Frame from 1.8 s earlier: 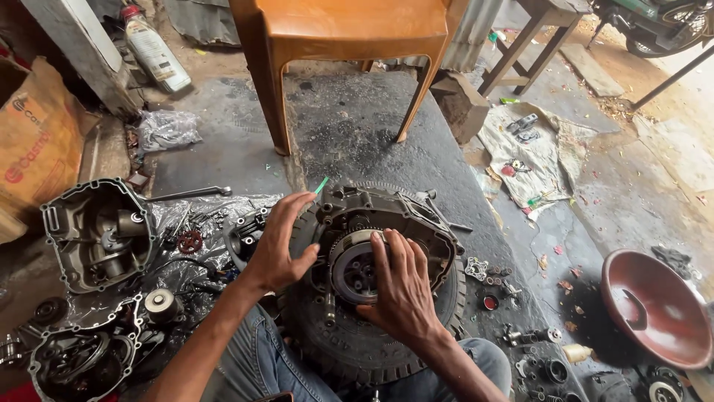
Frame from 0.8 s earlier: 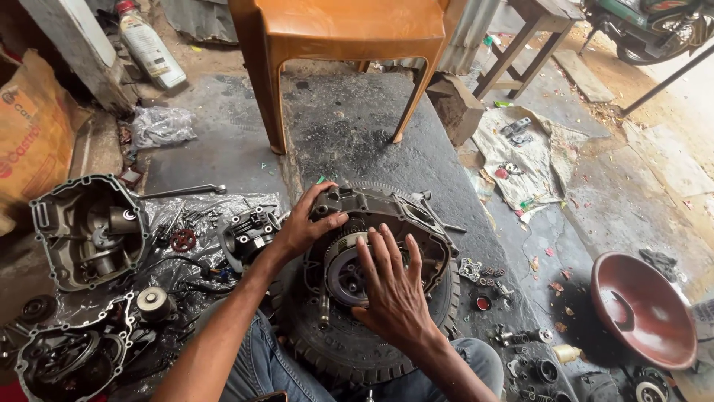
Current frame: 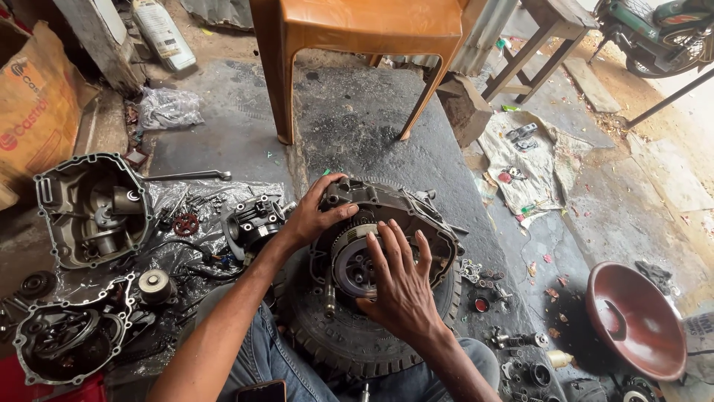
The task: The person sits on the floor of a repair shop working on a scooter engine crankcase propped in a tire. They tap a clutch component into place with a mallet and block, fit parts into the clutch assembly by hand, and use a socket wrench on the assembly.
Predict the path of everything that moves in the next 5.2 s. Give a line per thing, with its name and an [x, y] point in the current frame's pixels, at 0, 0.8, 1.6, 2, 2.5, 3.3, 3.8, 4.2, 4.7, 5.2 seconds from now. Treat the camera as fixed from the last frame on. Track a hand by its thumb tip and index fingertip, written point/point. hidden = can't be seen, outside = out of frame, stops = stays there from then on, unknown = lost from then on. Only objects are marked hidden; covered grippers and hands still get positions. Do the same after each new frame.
engine crankcase with clutch assembly: [380, 236] [365, 237] [357, 208] [370, 219] stops
left hand: [354, 208]/[346, 178] [348, 214]/[338, 178] [350, 213]/[338, 179] [341, 205]/[334, 178] [332, 192]/[323, 160] [354, 269]/[341, 262] [339, 262]/[338, 257] [339, 260]/[336, 258] [342, 259]/[335, 259] [342, 255]/[338, 254]
right hand: [363, 300]/[372, 233] [355, 303]/[370, 235] [359, 287]/[385, 229] [444, 288]/[450, 280] unknown

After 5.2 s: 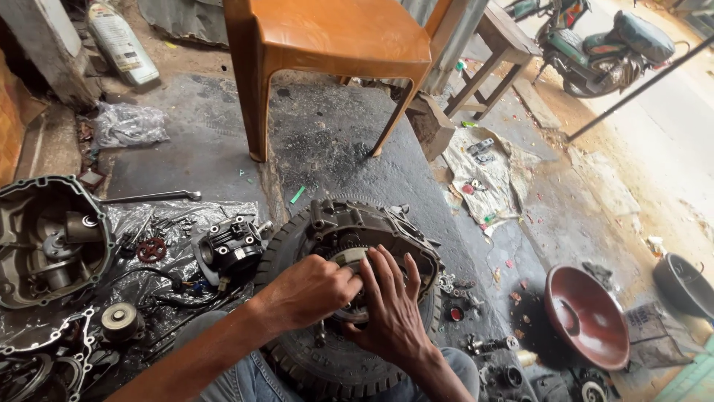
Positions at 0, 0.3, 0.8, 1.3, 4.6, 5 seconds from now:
engine crankcase with clutch assembly: [364, 251] [373, 256] [371, 258] [359, 259] [379, 255] [379, 255]
right hand: [346, 327]/[367, 262] [438, 285]/[474, 265] [449, 257]/[428, 253] [437, 241]/[415, 240] [483, 287]/[485, 284] outside/[400, 394]

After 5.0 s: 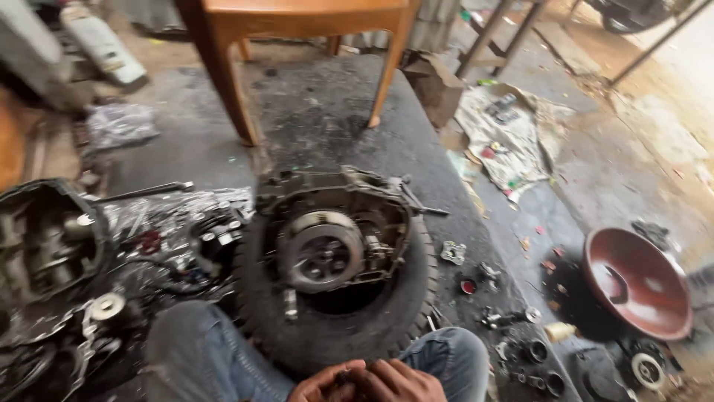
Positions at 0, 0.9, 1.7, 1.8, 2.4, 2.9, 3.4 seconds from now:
clutch coil spring: hidden [418, 373] [336, 265] stops
clutch coil spring: hidden hidden hidden hidden hidden [329, 314] [317, 264]
left hand: [333, 381]/[347, 361] [307, 272]/[308, 250] [303, 278]/[297, 245] [298, 287]/[293, 255] [321, 343]/[353, 352] [323, 338]/[319, 314] [311, 288]/[315, 270]
right hand: [359, 386]/[355, 367] [395, 364]/[387, 353] [329, 282]/[343, 266] [326, 282]/[341, 266] [322, 346]/[340, 311] [373, 341]/[368, 324] [371, 345]/[370, 323]

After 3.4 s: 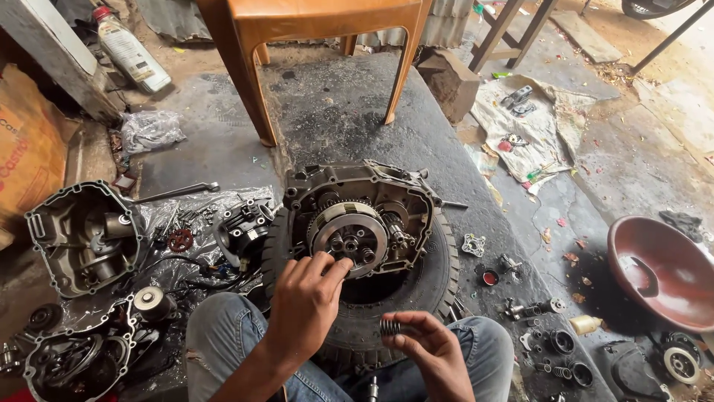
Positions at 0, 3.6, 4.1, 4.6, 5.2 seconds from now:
square metal clutch lifter plate with bolts: [473, 245] [498, 257] [371, 374] [358, 369] [364, 372]
clutch coil spring: [389, 327] [355, 238] stops
right hand: [399, 336]/[397, 316] [510, 262]/[501, 254] [403, 368]/[400, 351] [377, 393]/[377, 367] [358, 387]/[362, 362]

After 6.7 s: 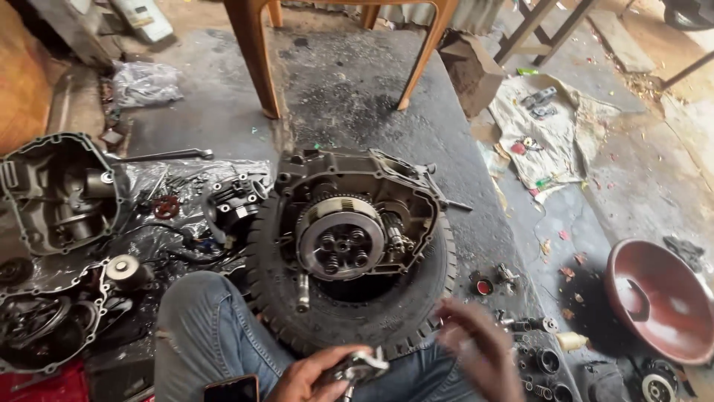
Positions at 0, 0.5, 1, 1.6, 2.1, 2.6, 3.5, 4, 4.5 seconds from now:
square metal clutch lifter plate with bolts: [359, 366] [359, 315] [345, 273] [346, 262] [350, 258] [341, 252] stops
left hand: [345, 380]/[360, 347] [345, 330]/[340, 307] [339, 296]/[327, 278] [333, 288]/[325, 279] [336, 285]/[324, 276] [340, 292]/[337, 276] unknown
right hand: [451, 323]/[448, 297] [382, 329]/[385, 308] [362, 275]/[368, 258] [361, 263]/[369, 251] [368, 260]/[373, 250] [353, 251]/[355, 240] [354, 255]/[363, 248] [354, 253]/[362, 241] [352, 252]/[363, 242]

